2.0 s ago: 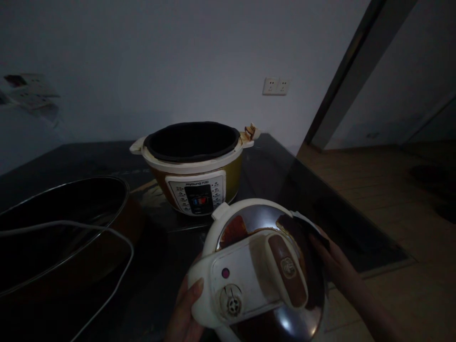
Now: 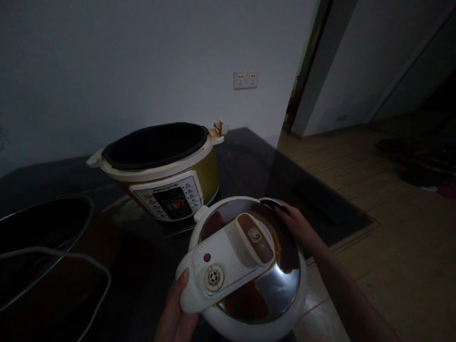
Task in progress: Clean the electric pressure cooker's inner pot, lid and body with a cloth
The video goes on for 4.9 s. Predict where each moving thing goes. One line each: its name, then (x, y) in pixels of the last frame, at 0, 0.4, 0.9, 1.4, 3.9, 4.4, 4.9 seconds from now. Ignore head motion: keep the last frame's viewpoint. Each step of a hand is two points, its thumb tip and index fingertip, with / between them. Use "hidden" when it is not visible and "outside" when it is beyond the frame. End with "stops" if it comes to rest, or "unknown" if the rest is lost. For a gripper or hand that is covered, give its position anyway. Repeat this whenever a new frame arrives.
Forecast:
white and steel pressure cooker lid: (244, 267) (246, 270) (244, 261) (245, 259) (254, 253) (261, 253) (255, 253)
dark cleaning cloth: (273, 205) (288, 221) (299, 289) (282, 212) (273, 310) (211, 297) (217, 308)
left hand: (188, 271)/(195, 254) (190, 269)/(196, 254) (189, 260)/(198, 242) (180, 257)/(198, 252) (208, 278)/(209, 252) (200, 290)/(213, 268) unknown
right hand: (274, 206)/(265, 201) (290, 226)/(282, 213) (299, 302)/(309, 274) (285, 215)/(277, 207) outside/(260, 324) outside/(187, 317) outside/(195, 336)

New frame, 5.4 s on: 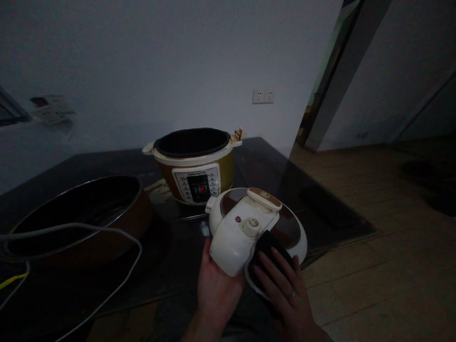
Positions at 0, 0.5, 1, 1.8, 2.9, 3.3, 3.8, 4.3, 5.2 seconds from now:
dark cleaning cloth: (268, 263) (217, 241) (223, 250) (254, 232) (253, 218) (232, 220) (238, 203) (231, 220) (268, 227)
left hand: (216, 236)/(232, 220) (233, 238)/(237, 220) (208, 246)/(225, 239) (220, 240)/(222, 229) (225, 228)/(234, 220) (225, 234)/(229, 229) (226, 231)/(232, 224) (227, 231)/(229, 229) (227, 231)/(233, 216)
right hand: (268, 299)/(255, 271) (208, 257)/(205, 241) (224, 274)/(210, 255) (259, 246)/(252, 223) (262, 229)/(248, 214) (238, 240)/(220, 222) (234, 211)/(234, 202) (228, 236)/(220, 226) (279, 243)/(265, 218)

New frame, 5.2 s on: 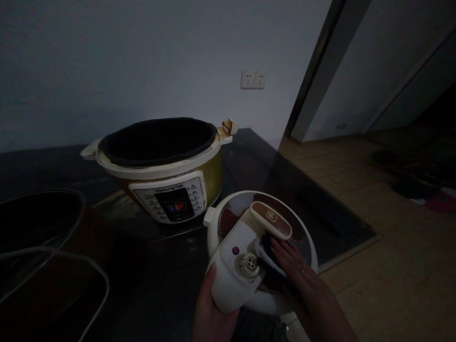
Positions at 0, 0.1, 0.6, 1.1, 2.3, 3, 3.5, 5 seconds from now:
dark cleaning cloth: (272, 257) (277, 260) (293, 238) (288, 225) (286, 213) (245, 196) (243, 211) (272, 231)
right hand: (288, 278)/(270, 249) (291, 279)/(277, 250) (291, 236)/(277, 215) (284, 223)/(272, 206) (289, 214)/(281, 202) (237, 196)/(231, 200) (237, 214)/(229, 222) (289, 245)/(276, 216)

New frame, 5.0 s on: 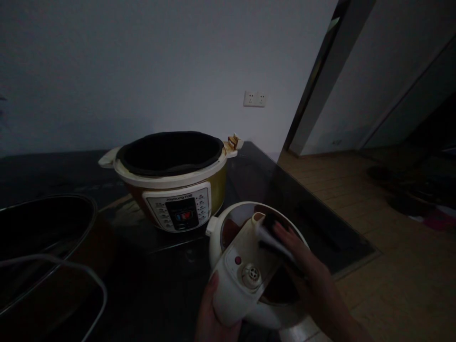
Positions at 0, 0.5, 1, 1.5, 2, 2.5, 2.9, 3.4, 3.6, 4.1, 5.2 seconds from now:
dark cleaning cloth: (276, 242) (245, 248) (237, 231) (271, 266) (331, 249) (258, 230) (258, 212) (271, 237) (262, 233) (267, 214) (267, 299)
left hand: (220, 273)/(226, 258) (224, 274)/(228, 261) (222, 277)/(228, 259) (221, 274)/(227, 258) (222, 276)/(225, 258) (221, 275)/(225, 258) (219, 276)/(224, 259) (219, 273)/(226, 255) (218, 273)/(226, 256) (214, 276)/(226, 257) (222, 276)/(234, 263)
right hand: (292, 257)/(279, 228) (266, 276)/(240, 242) (244, 254)/(231, 225) (286, 291)/(265, 254) (334, 257)/(329, 235) (262, 236)/(244, 218) (255, 213)/(246, 207) (280, 260)/(253, 234) (273, 247)/(247, 223) (267, 211)/(258, 206) (266, 328)/(249, 305)

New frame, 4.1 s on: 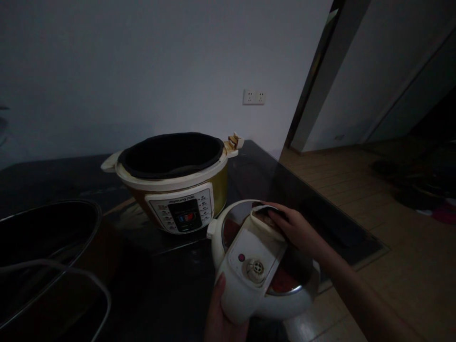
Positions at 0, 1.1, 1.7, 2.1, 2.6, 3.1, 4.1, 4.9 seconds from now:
dark cleaning cloth: (271, 213) (273, 299) (309, 246) (292, 217) (290, 273) (294, 268) (253, 198) (227, 214)
left hand: (219, 276)/(230, 258) (227, 276)/(239, 263) (220, 276)/(231, 257) (221, 274)/(230, 255) (223, 274)/(229, 257) (223, 274)/(231, 256) (223, 275)/(233, 259) (225, 276)/(229, 259)
right hand: (270, 210)/(261, 205) (273, 328)/(255, 305) (307, 256)/(301, 233) (292, 219)/(285, 208) (292, 301)/(280, 270) (299, 291)/(288, 259) (252, 196)/(242, 193) (226, 218)/(229, 220)

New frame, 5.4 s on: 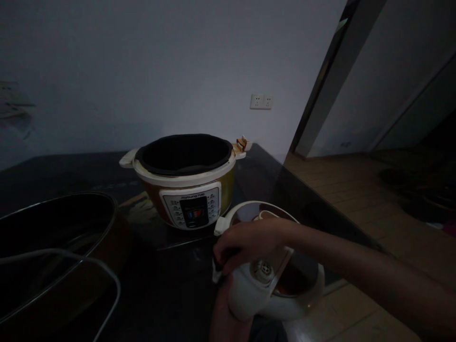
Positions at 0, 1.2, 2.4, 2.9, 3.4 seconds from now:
dark cleaning cloth: (222, 263) (273, 206) (265, 204) (293, 276) (287, 277)
right hand: (225, 272)/(227, 268) (278, 207)/(277, 205) (269, 212)/(265, 212) (299, 291)/(286, 279) (293, 304)/(284, 284)

